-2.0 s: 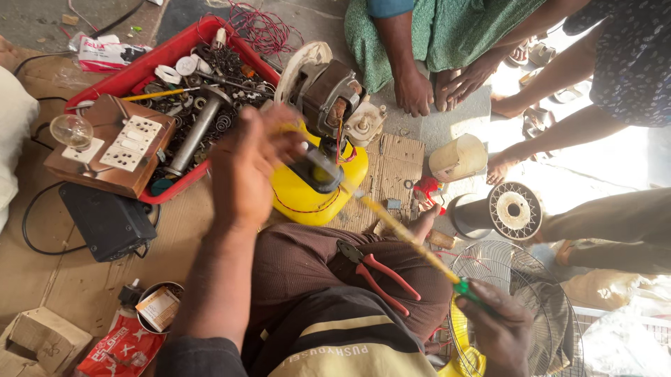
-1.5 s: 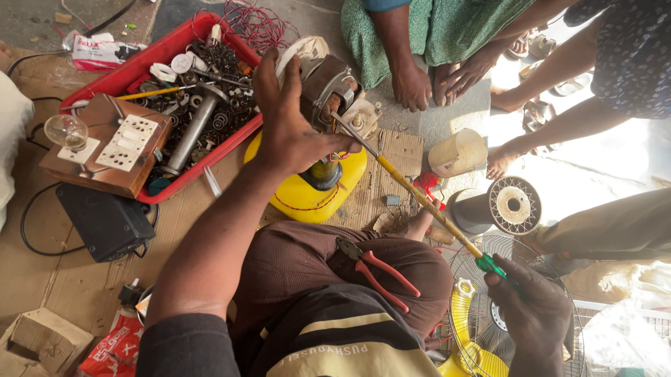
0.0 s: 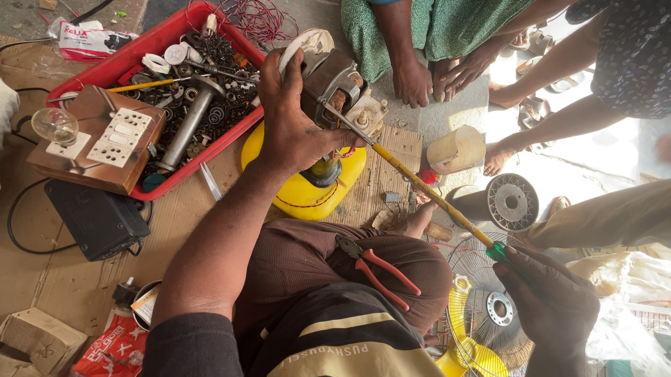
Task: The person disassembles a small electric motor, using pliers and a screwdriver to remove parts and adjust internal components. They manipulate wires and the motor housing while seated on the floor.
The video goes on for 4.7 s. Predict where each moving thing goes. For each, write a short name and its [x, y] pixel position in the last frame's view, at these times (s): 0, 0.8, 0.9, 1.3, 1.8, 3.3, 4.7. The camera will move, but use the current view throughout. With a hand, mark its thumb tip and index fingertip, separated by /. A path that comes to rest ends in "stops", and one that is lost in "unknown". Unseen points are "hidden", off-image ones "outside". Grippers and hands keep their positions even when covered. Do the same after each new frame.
long yellow screwdriver with green handle: [435, 199] [447, 187] [448, 190] [440, 189] [430, 200] [442, 194] [465, 158]
left hand: [361, 142]/[298, 50] [362, 141]/[301, 49] [362, 138]/[301, 47] [358, 147]/[302, 53] [355, 142]/[300, 48] [348, 134]/[301, 48] [346, 134]/[300, 56]
right hand: [497, 269]/[510, 252] [509, 245]/[532, 228] [527, 246]/[542, 229] [523, 248]/[523, 249] [513, 253]/[496, 264] [532, 249]/[519, 251] [515, 237]/[535, 213]

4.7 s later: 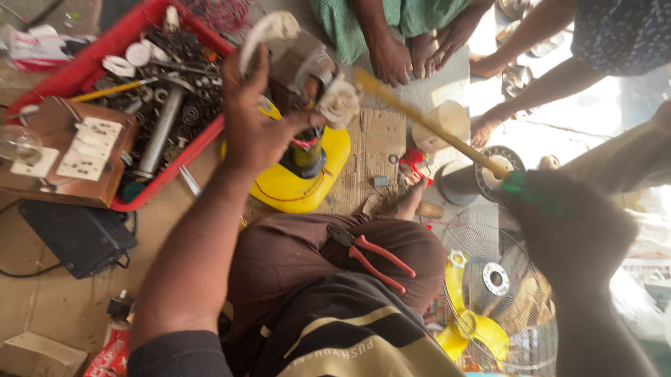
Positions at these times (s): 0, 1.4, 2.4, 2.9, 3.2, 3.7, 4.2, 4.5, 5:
long yellow screwdriver with green handle: [446, 136] [427, 175] [419, 181] [420, 178] [437, 151] [440, 148] [438, 148] [424, 174] [421, 182]
right hand: [500, 212]/[517, 187] [523, 234]/[513, 218] [512, 224]/[485, 233] [514, 223]/[489, 237] [527, 219]/[533, 202] [525, 215]/[528, 201] [521, 203]/[524, 191] [510, 231]/[494, 237] [517, 230]/[489, 244]

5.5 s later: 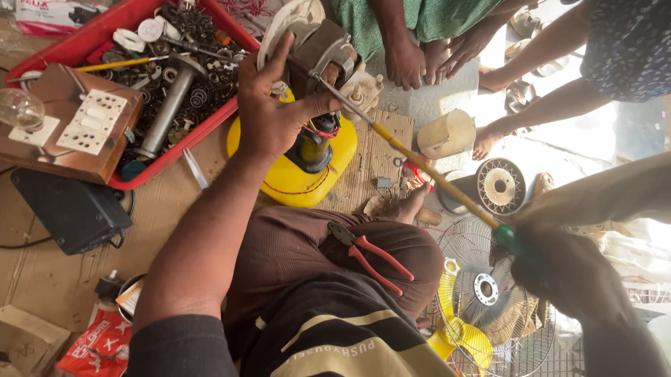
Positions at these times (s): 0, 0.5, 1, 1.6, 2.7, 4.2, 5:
long yellow screwdriver with green handle: [435, 177] [435, 181] [439, 181] [475, 135] [484, 105] [388, 77] [455, 125]
left hand: [335, 109]/[291, 37] [337, 110]/[291, 39] [337, 111]/[291, 38] [347, 107]/[289, 43] [347, 102]/[289, 43] [344, 109]/[291, 45] [340, 113]/[295, 43]
right hand: [527, 231]/[515, 240] [534, 231]/[508, 234] [525, 240]/[516, 229] [605, 187]/[599, 182] [510, 99]/[523, 82] [378, 90]/[377, 75] [435, 129]/[437, 128]

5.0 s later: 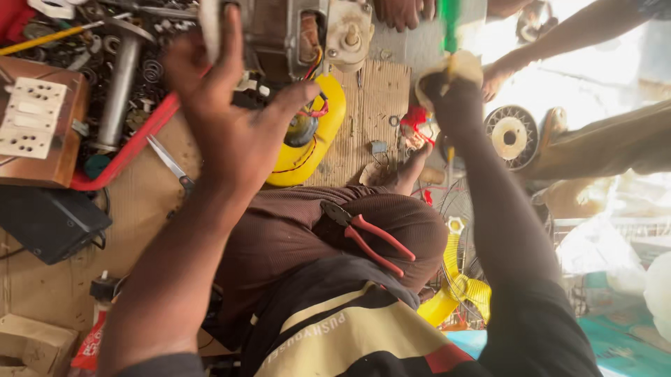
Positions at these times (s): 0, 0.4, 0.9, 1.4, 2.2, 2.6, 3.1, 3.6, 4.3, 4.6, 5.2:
long yellow screwdriver with green handle: [450, 79] [360, 130] [403, 136] [476, 148] [462, 136] [459, 137] [452, 139] [464, 105] [463, 108] [468, 98] [461, 109]
fan motor on yellow base: [281, 31] [265, 41] [272, 52] [275, 59] [272, 57] [273, 57] [269, 56] [272, 48] [273, 52] [271, 47] [269, 41]
left hand: [308, 95]/[230, 11] [311, 104]/[281, 10] [271, 88]/[261, 19] [281, 99]/[260, 22] [279, 98]/[257, 24] [280, 98]/[257, 27] [276, 83]/[252, 11] [277, 86]/[257, 11] [253, 72]/[251, 12] [250, 73]/[249, 10] [242, 48]/[252, 2]
right hand: [427, 86]/[429, 85] [351, 137]/[355, 134] unknown

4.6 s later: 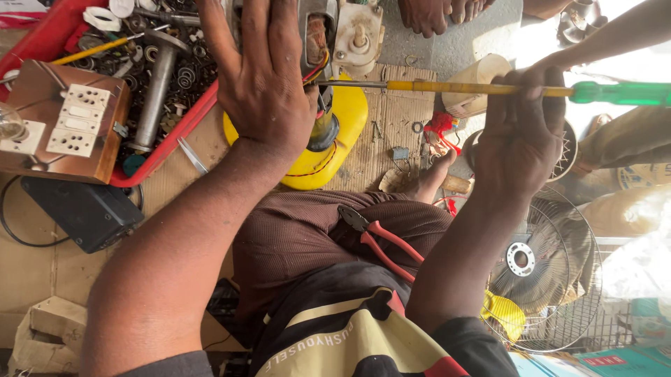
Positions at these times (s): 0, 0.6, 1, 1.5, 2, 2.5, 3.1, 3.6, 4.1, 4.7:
long yellow screwdriver with green handle: [495, 90] [488, 102] [494, 97] [492, 94] [493, 88] [491, 96] [495, 86] [489, 96] [495, 89] [487, 96]
left hand: [281, 59]/outside [275, 34]/outside [275, 42]/outside [275, 44]/outside [290, 57]/outside [277, 48]/outside [280, 47]/outside [273, 47]/[287, 0] [276, 45]/outside [285, 59]/outside
right hand: [540, 89]/[553, 65] [525, 95]/[532, 79] [530, 84]/[535, 77] [515, 91]/[542, 70] [520, 100]/[539, 80] [516, 85]/[529, 74] [510, 94]/[541, 69] [519, 92]/[536, 72] [518, 84]/[541, 59] [501, 97]/[534, 69]

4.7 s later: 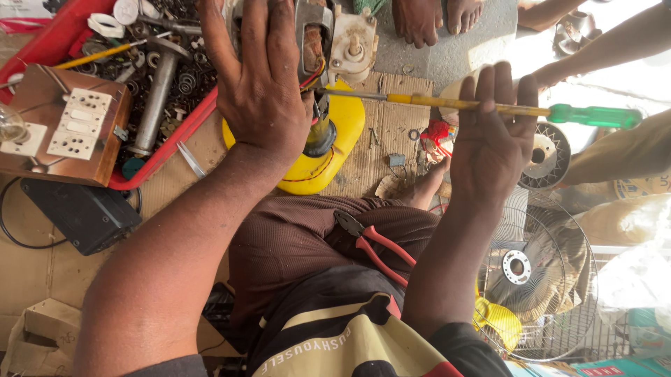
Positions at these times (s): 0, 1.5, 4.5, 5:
long yellow screwdriver with green handle: [480, 106] [414, 142] [381, 190] [378, 193]
fan motor on yellow base: [297, 39] [298, 35] [261, 66] hidden
left hand: [281, 68]/[276, 10] [308, 101]/[277, 5] [286, 26]/[256, 33] unknown
right hand: [494, 107]/[526, 80] [415, 109]/[416, 107] [443, 273]/[427, 250] [440, 270]/[414, 246]

